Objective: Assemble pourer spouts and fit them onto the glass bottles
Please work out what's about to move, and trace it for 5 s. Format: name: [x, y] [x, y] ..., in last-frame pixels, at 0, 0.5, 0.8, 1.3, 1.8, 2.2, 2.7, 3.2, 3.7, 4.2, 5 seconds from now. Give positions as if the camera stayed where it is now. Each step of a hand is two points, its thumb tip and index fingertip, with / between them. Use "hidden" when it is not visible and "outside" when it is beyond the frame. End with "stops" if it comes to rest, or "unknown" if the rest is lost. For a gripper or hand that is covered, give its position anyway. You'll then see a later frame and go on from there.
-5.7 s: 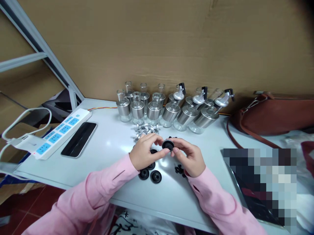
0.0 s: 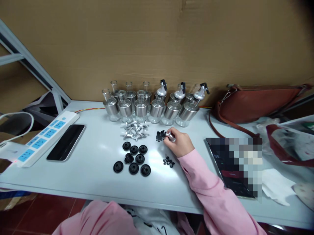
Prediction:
silver pourer spout with black stopper: [171, 136] [168, 136] [168, 135] [167, 140] [165, 144] [168, 144] [167, 144] [165, 145] [164, 146] [167, 149] [166, 148]
black plastic spout lever: hidden hidden hidden [162, 138] [155, 140] [157, 139] [158, 137] [161, 141] [160, 142] [164, 143] [161, 142]
right hand: [167, 137]/[165, 136] [167, 138]/[163, 134] [166, 138]/[162, 130] [159, 141]/[156, 143] [155, 144]/[153, 144] [157, 145]/[157, 147] [157, 143]/[157, 135] [155, 145]/[157, 130] [164, 135]/[158, 136] [162, 135]/[156, 134] [163, 136]/[161, 136]

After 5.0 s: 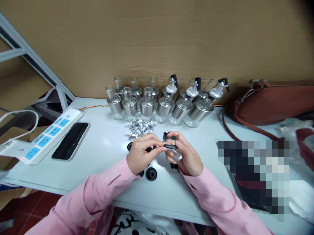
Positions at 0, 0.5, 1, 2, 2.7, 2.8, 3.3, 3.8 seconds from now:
left hand: [167, 148]/[167, 149] [166, 147]/[167, 146] [167, 146]/[166, 141] [168, 149]/[168, 146] [169, 150]/[170, 148] stops
right hand: [172, 140]/[170, 139] [175, 138]/[169, 140] [170, 139]/[173, 146] [176, 140]/[171, 139] [175, 146]/[171, 139] [174, 147]/[171, 140] [172, 151]/[171, 140] [172, 150]/[173, 141]

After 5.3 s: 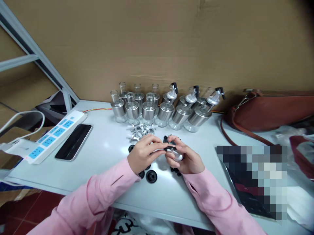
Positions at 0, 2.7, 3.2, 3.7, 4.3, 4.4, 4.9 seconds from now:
silver pourer spout with black stopper: [176, 154] hidden hidden hidden [185, 121] [187, 121] [185, 117]
black plastic spout lever: [171, 148] hidden hidden hidden [193, 106] [194, 106] [194, 102]
glass bottle with steel sleeve: [149, 110] [164, 168] [171, 195] [163, 180] [158, 166] stops
right hand: [174, 145]/[170, 142] [185, 156]/[183, 151] [195, 205]/[188, 199] [188, 165]/[190, 162] [184, 130]/[192, 115] [186, 128]/[190, 117] [186, 128]/[187, 123]

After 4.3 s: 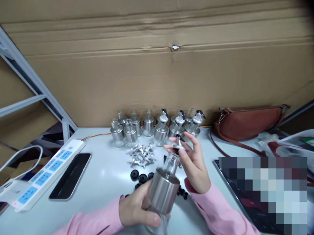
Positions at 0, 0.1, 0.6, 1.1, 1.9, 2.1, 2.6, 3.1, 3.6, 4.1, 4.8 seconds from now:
silver pourer spout with black stopper: [178, 146] [179, 147] [177, 144] [176, 148] [170, 153] [171, 154] [146, 137] [150, 115] [148, 119] stops
black plastic spout lever: [180, 138] [180, 138] [179, 135] [180, 138] [173, 142] [174, 144] [146, 127] [152, 110] [149, 115] stops
glass bottle with steel sleeve: [163, 192] [163, 191] [163, 191] [163, 191] [161, 193] [162, 194] [154, 184] [147, 129] [149, 132] [146, 134] [146, 134]
left hand: [161, 225]/[169, 191] [162, 221]/[169, 188] [162, 218]/[170, 185] [162, 219]/[170, 185] [163, 224]/[169, 185] [164, 225]/[169, 185] [158, 186]/[155, 157] [154, 133]/[145, 120] [154, 134]/[146, 125] [149, 136]/[146, 125] [134, 137]/[120, 119]
right hand: [180, 151]/[183, 137] [181, 149]/[182, 138] [181, 149]/[181, 144] [177, 159]/[177, 146] [171, 162]/[174, 155] [172, 162]/[175, 157] [190, 151]/[187, 138] [193, 147]/[191, 138] [190, 147]/[190, 139] [189, 144]/[189, 139] [183, 142]/[195, 130]

